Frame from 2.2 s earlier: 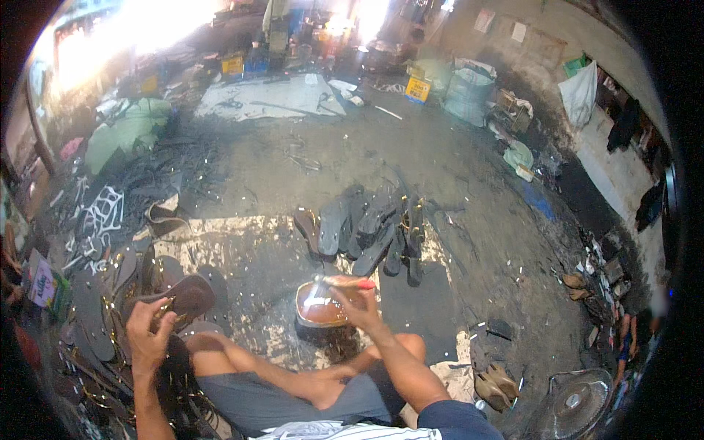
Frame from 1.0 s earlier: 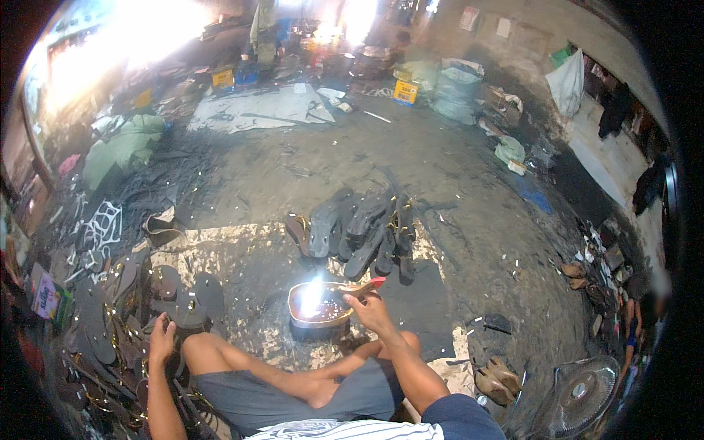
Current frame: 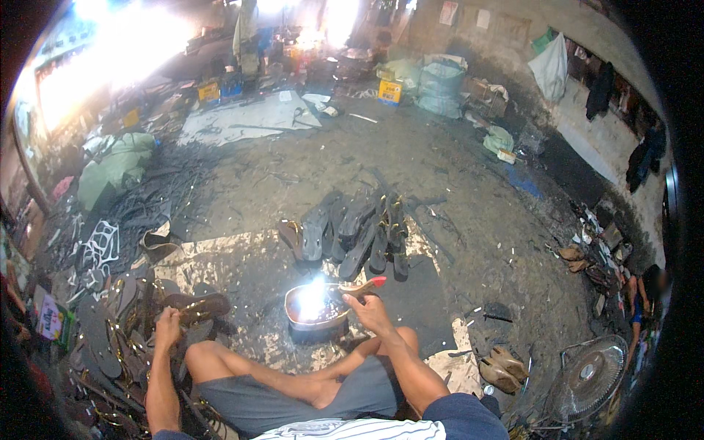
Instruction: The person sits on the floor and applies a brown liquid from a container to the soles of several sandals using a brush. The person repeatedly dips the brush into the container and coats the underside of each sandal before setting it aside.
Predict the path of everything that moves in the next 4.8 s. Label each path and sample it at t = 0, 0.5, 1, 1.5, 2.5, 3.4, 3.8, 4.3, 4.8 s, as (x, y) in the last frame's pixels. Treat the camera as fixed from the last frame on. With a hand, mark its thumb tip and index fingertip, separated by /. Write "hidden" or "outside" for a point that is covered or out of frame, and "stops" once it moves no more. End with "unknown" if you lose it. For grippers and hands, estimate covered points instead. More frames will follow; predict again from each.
wooden brush with red tip: (360, 288) (367, 291) (367, 292) (345, 293) (364, 276) (273, 284) (322, 294) (379, 274) (282, 333)
brown sandal with gold straps: (194, 308) (220, 304) (201, 277) (208, 361) (214, 315) (246, 329) (245, 353) (231, 321) (225, 289)
left hand: (177, 314)/(177, 311) (215, 313)/(207, 292) (186, 285)/(185, 280) (223, 382)/(200, 357) (206, 336)/(206, 318) (216, 322)/(248, 306) (222, 360)/(259, 344) (213, 330)/(245, 318) (211, 294)/(245, 283)
right hand: (346, 298)/(346, 296) (350, 298)/(350, 298) (355, 299)/(356, 303) (330, 302)/(330, 298) (351, 280)/(351, 277) (256, 316)/(256, 302) (315, 304)/(318, 297) (367, 283)/(375, 278) (264, 336)/(262, 322)

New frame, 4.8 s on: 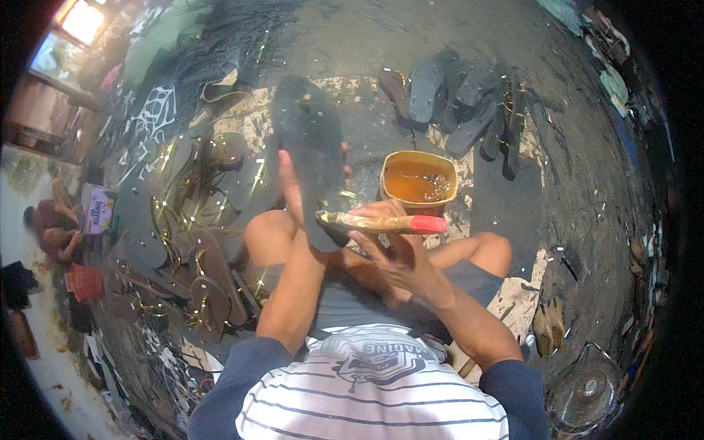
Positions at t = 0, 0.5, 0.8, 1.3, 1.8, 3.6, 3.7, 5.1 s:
wooden brush with red tip: (380, 223) (368, 185) (448, 159) (510, 192) (552, 221) (407, 158) (377, 170) (480, 174)
brown sandal with gold straps: (312, 163) (341, 153) (336, 152) (346, 172) (398, 53) stops
brown sandal with gold straps: hidden hidden hidden hidden hidden (295, 230) (304, 228) (327, 216)
left hand: (280, 158)/(332, 143) (314, 146)/(361, 140) (303, 149)/(341, 152) (342, 147)/(346, 153) (413, 92)/(405, 86) (258, 206)/(294, 187) (264, 204)/(303, 185) (292, 214)/(340, 199)
right hand: (352, 224)/(354, 205) (355, 210)/(349, 190) (416, 177)/(415, 159) (496, 191)/(492, 191) (544, 216)/(534, 220) (448, 160)/(446, 157) (433, 157)/(433, 152) (474, 185)/(481, 180)

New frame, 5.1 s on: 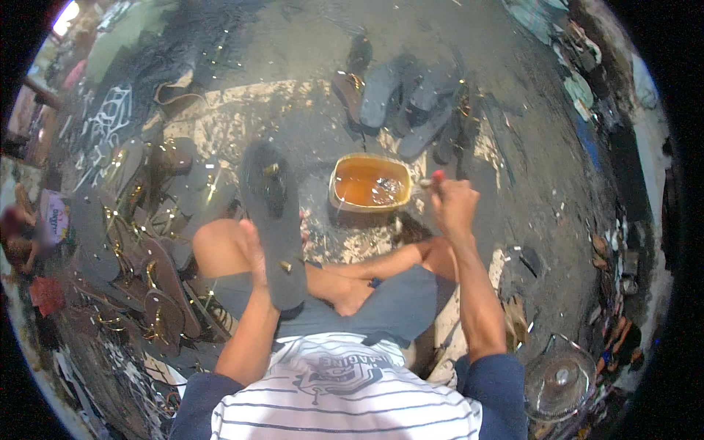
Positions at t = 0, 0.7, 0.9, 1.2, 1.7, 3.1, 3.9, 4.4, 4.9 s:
wooden brush with red tip: (433, 179) (327, 159) (332, 177) (379, 207) (486, 226) (348, 177) (336, 158) (366, 164) (424, 189)
brown sandal with gold straps: (275, 223) (304, 184) (304, 188) (319, 170) hidden hidden hidden hidden hidden
brown sandal with gold straps: hidden hidden hidden hidden hidden (276, 252) (310, 252) (306, 271) (283, 233)
left hand: (240, 222)/(289, 205) (262, 167)/(309, 158) (267, 161)/(315, 157) (303, 143)/(343, 152) (264, 144)/(254, 132) (217, 213)/(256, 196) (234, 219)/(286, 192) (241, 242)/(302, 219) (246, 230)/(289, 219)
right hand: (427, 190)/(434, 185) (309, 213)/(303, 193) (315, 206)/(312, 188) (367, 219)/(363, 206) (474, 224)/(470, 220) (335, 182)/(339, 168) (304, 191)/(308, 167) (351, 178)/(352, 175) (426, 193)/(435, 189)

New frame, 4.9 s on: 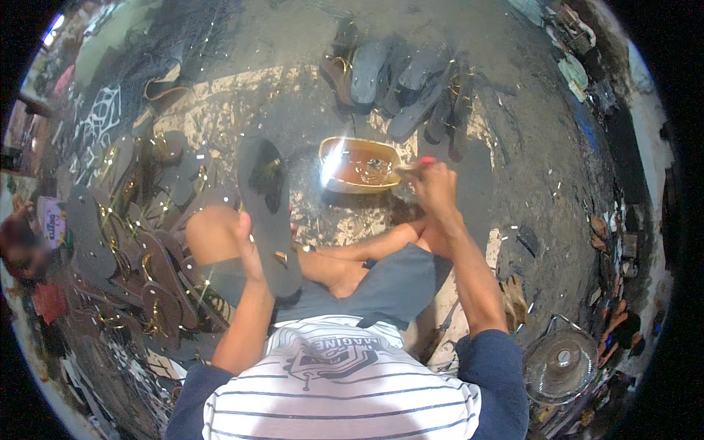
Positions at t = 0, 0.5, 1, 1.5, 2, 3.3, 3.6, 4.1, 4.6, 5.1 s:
wooden brush with red tip: (416, 168) (337, 194) (303, 203) (365, 193) (436, 181) (495, 137) (309, 161) (323, 135) (379, 160) (409, 134)
brown sandal with gold straps: (269, 214) (278, 163) (288, 159) (307, 149) (304, 58) stops
brown sandal with gold straps: hidden hidden hidden hidden hidden (206, 232) (272, 237) (288, 237) (312, 260) (252, 242)
left hand: (236, 216)/(280, 203) (240, 153)/(285, 135) (248, 152)/(290, 140) (284, 130)/(313, 129) (293, 82)/(297, 85) (226, 231)/(186, 191) (221, 203)/(262, 178) (224, 212)/(274, 180) (239, 255)/(297, 226) (211, 254)/(256, 224)
right hand: (418, 172)/(427, 167) (308, 207)/(311, 186) (298, 218)/(287, 203) (345, 208)/(342, 196) (407, 185)/(407, 190) (472, 127)/(468, 124) (281, 181)/(285, 165) (291, 168)/(297, 148) (354, 169)/(348, 161) (380, 151)/(385, 144)

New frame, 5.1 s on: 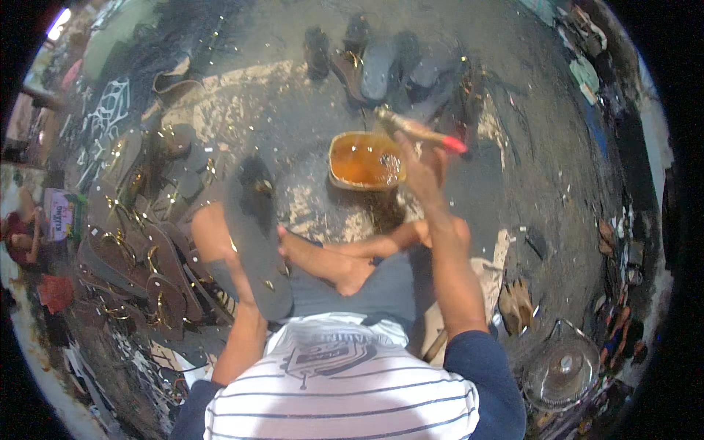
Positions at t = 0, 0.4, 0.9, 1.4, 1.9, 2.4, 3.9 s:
wooden brush with red tip: (420, 131) (383, 173) (326, 122) (442, 192) (436, 177) (377, 147) (326, 133)
brown sandal with gold straps: (259, 236) (284, 159) (305, 176) (320, 127) (357, 65) stops
brown sandal with gold straps: hidden hidden hidden hidden (149, 168) (173, 157) (291, 225)
left hand: (217, 248)/(264, 218) (244, 152)/(293, 138) (256, 150)/(302, 131) (301, 99)/(331, 100) (185, 125)/(182, 119) (153, 151)/(146, 128) (229, 199)/(276, 175)
right hand: (391, 147)/(396, 141) (353, 183)/(351, 175) (310, 165)/(308, 136) (412, 200)/(413, 184) (413, 180)/(414, 182) (367, 160)/(376, 151) (298, 171)/(300, 148)

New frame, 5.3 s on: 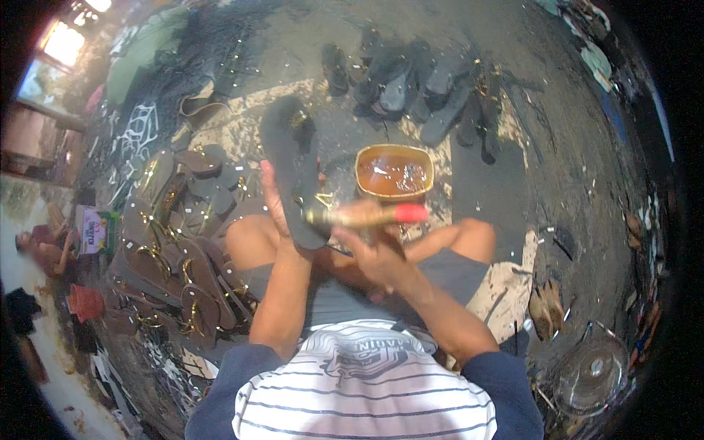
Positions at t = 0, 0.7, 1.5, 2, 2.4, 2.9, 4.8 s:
wooden brush with red tip: (365, 216) (361, 209) (468, 175) (407, 88) (417, 166) (455, 177) (456, 175)
brown sandal with gold straps: (295, 173) (295, 170) (351, 55) stops
brown sandal with gold straps: hidden hidden hidden (193, 320) (194, 310) (262, 266) (316, 204)
left hand: (259, 168)/(301, 150) (262, 160)/(305, 146) (287, 92)/(302, 97) (318, 179)/(306, 154) (195, 322)/(190, 314) (290, 275)/(248, 238) (287, 212)/(324, 205)
right hand: (334, 240)/(333, 220) (336, 233)/(338, 208) (448, 173)/(445, 163) (388, 88)/(398, 68) (405, 177)/(412, 173) (461, 188)/(459, 176) (453, 171)/(456, 162)

